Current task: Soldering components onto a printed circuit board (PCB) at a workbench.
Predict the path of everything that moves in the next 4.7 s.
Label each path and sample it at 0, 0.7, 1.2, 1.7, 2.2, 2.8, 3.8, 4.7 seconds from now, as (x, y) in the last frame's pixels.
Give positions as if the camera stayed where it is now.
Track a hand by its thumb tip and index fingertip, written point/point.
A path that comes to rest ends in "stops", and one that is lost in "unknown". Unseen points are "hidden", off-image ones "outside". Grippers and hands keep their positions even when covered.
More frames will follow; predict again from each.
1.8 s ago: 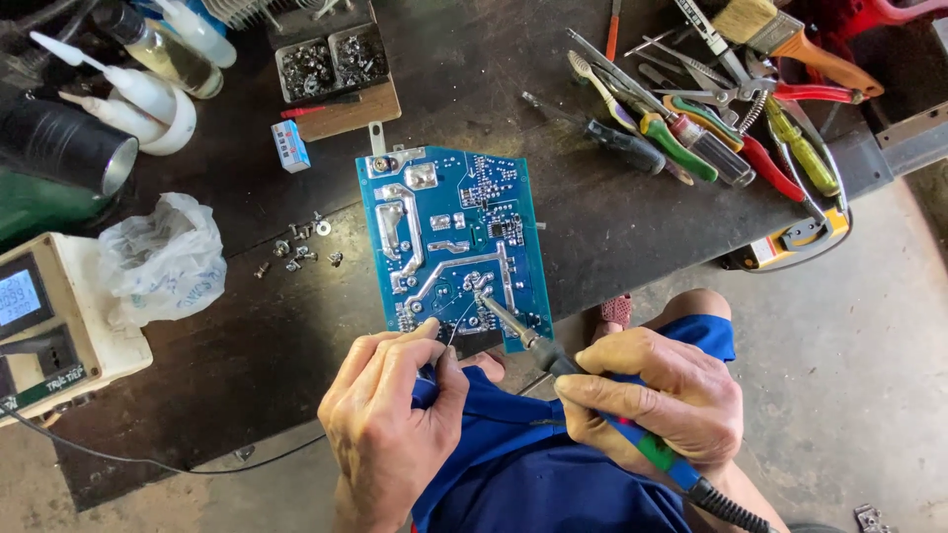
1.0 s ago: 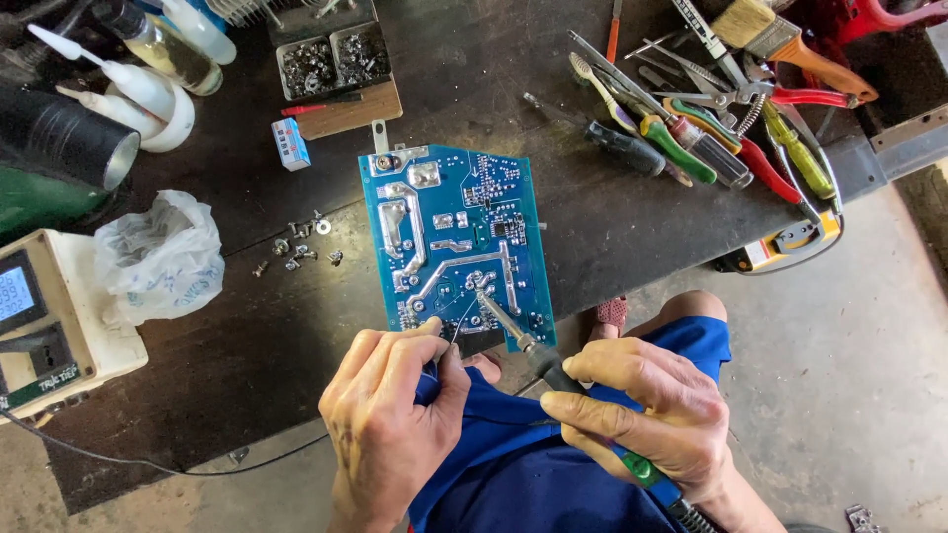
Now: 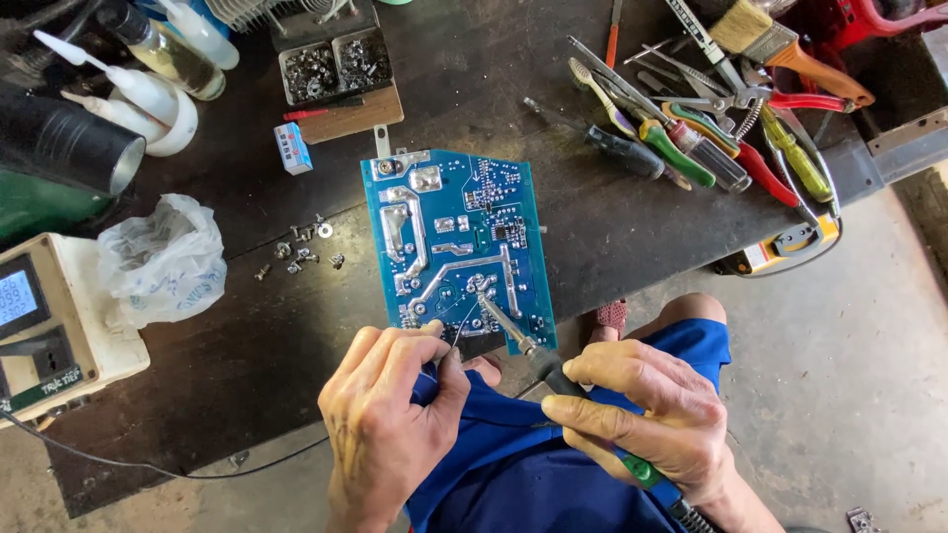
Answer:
blue soldering iron with green band: (590, 417) (591, 417) (589, 417) (614, 414) (604, 419) (600, 416) (599, 413) (635, 368)
right hand: (553, 419)/(550, 398) (558, 419)/(551, 401) (556, 418)/(550, 404) (579, 427)/(576, 411) (573, 426)/(565, 408) (560, 418)/(556, 400) (563, 418)/(558, 400) (605, 384)/(595, 383)

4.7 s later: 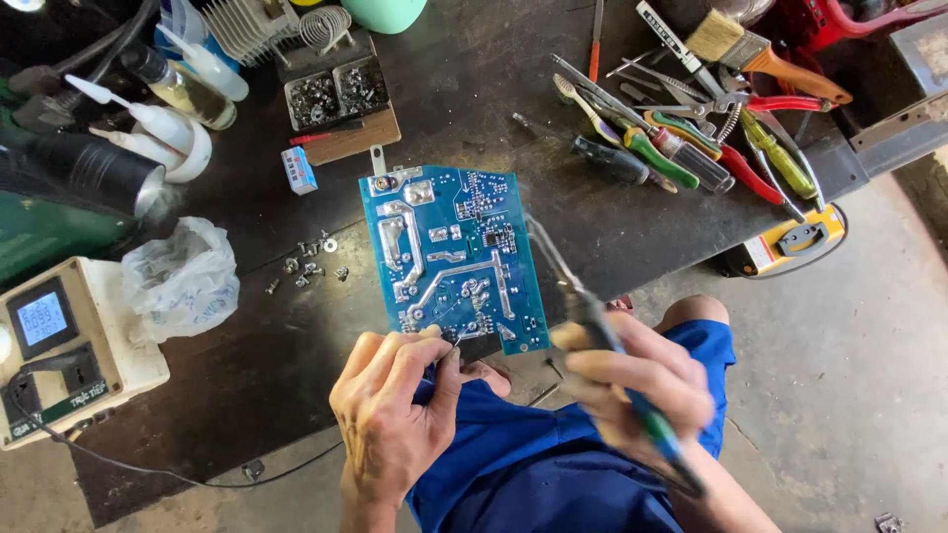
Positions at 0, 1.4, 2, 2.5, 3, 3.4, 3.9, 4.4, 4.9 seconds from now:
blue soldering iron with green band: (612, 360) (585, 347) (647, 391) (631, 360) (626, 359) stops
right hand: (584, 376)/(576, 376) (569, 393)/(552, 351) (600, 386)/(620, 370) (603, 342)/(601, 332) (598, 342)/(598, 333) (592, 342)/(596, 333) (589, 346)/(595, 329) (583, 339)/(584, 326) (579, 336)/(579, 328)

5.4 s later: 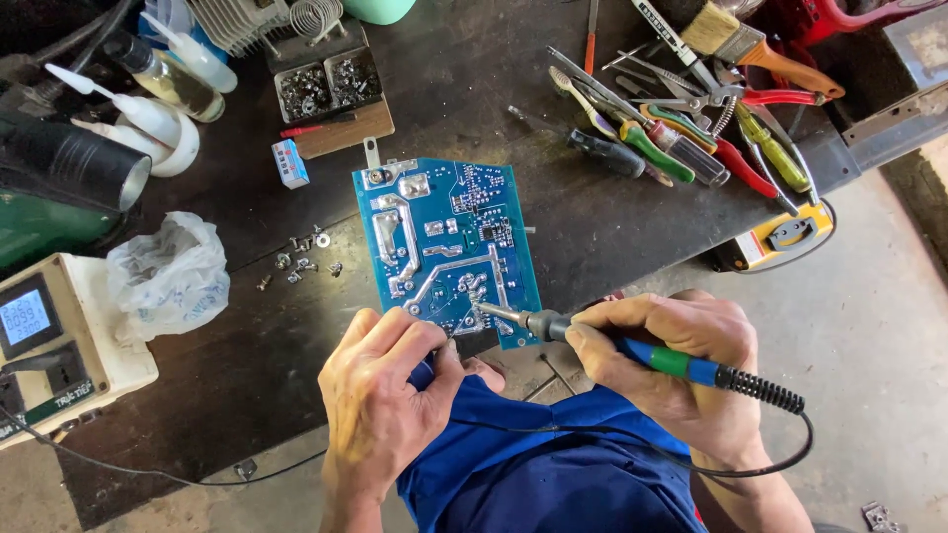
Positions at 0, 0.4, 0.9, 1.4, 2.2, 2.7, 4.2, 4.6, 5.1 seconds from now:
blue soldering iron with green band: (627, 346) (625, 346) (630, 348) (680, 349) (632, 352) (631, 352) (632, 356) (632, 348) (633, 348)
small blue spool of solder wire: (422, 375) (427, 370) (427, 365) (421, 377) (438, 372) (440, 369) (442, 373) hidden hidden
left hand: (447, 337)/(439, 353) (451, 329)/(445, 347) (455, 326)/(447, 338) (446, 340)/(437, 338) (450, 328)/(446, 332) (449, 324)/(446, 330) (453, 330)/(446, 339) (452, 325)/(447, 345) (456, 320)/(451, 335)
right hand: (574, 330)/(575, 326) (572, 330)/(574, 327) (577, 328)/(575, 328) (645, 349)/(646, 326) (582, 346)/(592, 335) (582, 342)/(591, 333) (585, 349)/(591, 340) (587, 341)/(595, 331) (583, 339)/(591, 332)

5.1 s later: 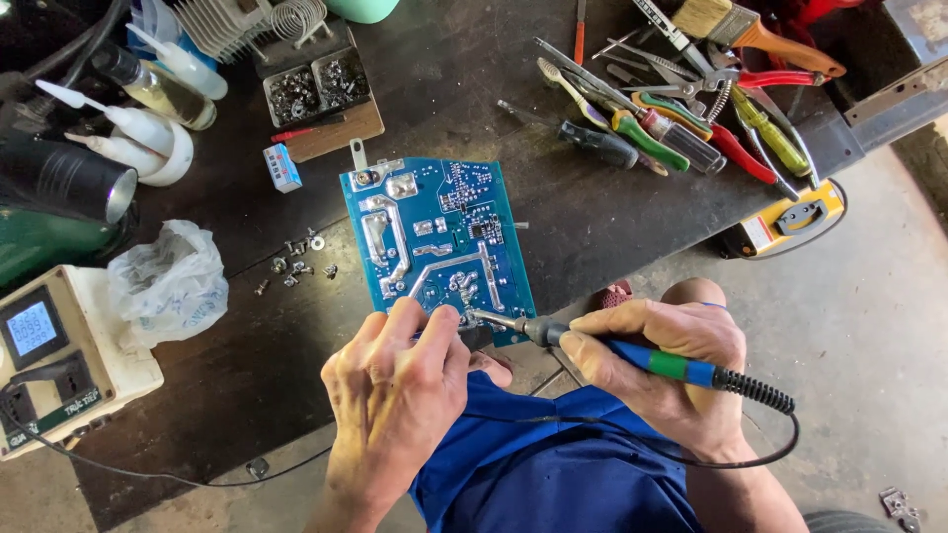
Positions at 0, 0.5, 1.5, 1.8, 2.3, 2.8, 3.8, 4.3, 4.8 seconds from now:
blue soldering iron with green band: (618, 348) (621, 351) (613, 401) (634, 383) (643, 367) (704, 350) (636, 334) (626, 346) (620, 347)
small blue spool of solder wire: hidden hidden (524, 421) (557, 438) (511, 468) (441, 398) (402, 403) (395, 406) (394, 404)
left hand: (443, 323)/(439, 338) (444, 319)/(441, 333) (552, 420)/(554, 419) (594, 443)/(574, 405) (553, 464)/(556, 435) (470, 358)/(460, 366) (436, 368)/(428, 372) (429, 374)/(420, 378) (427, 369)/(420, 382)
right hand: (567, 340)/(575, 332) (569, 343)/(578, 335) (591, 443)/(594, 432) (601, 414)/(633, 415) (602, 387)/(630, 397) (689, 372)/(698, 323) (598, 335)/(605, 322) (580, 343)/(602, 326) (572, 343)/(594, 326)

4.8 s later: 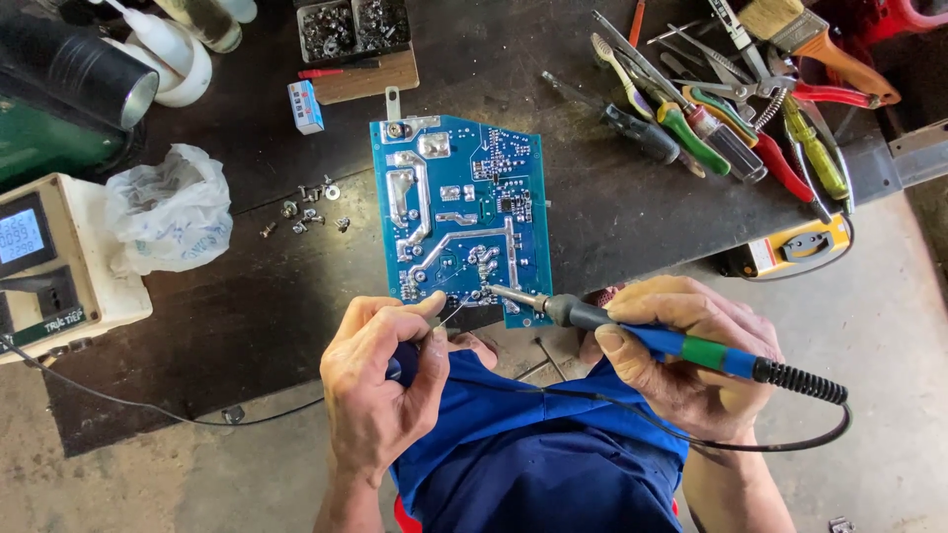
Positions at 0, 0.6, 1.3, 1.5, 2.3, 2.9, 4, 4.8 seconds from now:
blue soldering iron with green band: (649, 336) (646, 336) (646, 340) (645, 342) (671, 346) (661, 347) (657, 352) (645, 367)
right hand: (599, 325)/(623, 311) (597, 326)/(619, 315) (598, 330)/(622, 319) (595, 329)/(620, 320) (622, 333)/(641, 324) (613, 333)/(634, 326) (606, 340)/(623, 333) (596, 355)/(614, 344)

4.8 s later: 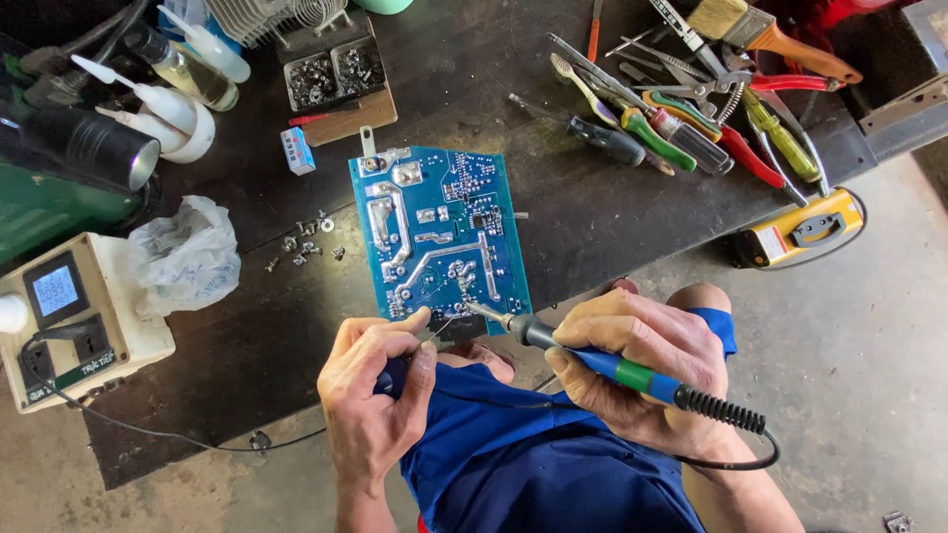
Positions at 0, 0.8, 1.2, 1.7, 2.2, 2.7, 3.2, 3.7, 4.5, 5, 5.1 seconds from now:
blue soldering iron with green band: (595, 360) (592, 363) (590, 365) (589, 368) (606, 362) (604, 357) (605, 353) (602, 352) (601, 352) (615, 351) (611, 351)
left hand: (434, 347)/(425, 355) (438, 347)/(426, 357) (440, 347)/(429, 353) (441, 348)/(430, 351) (441, 351)/(431, 352) (441, 349)/(432, 352) (442, 349)/(434, 349) (445, 347)/(435, 347) (447, 348)/(437, 343) stops
right hand: (550, 353)/(567, 341) (550, 355)/(565, 347) (547, 358)/(562, 349) (546, 360)/(563, 348) (556, 354)/(573, 343) (557, 349)/(571, 337) (557, 345)/(574, 335) (555, 343)/(570, 335) (556, 341)/(568, 336) (567, 340)/(585, 334) (564, 339)/(581, 333)

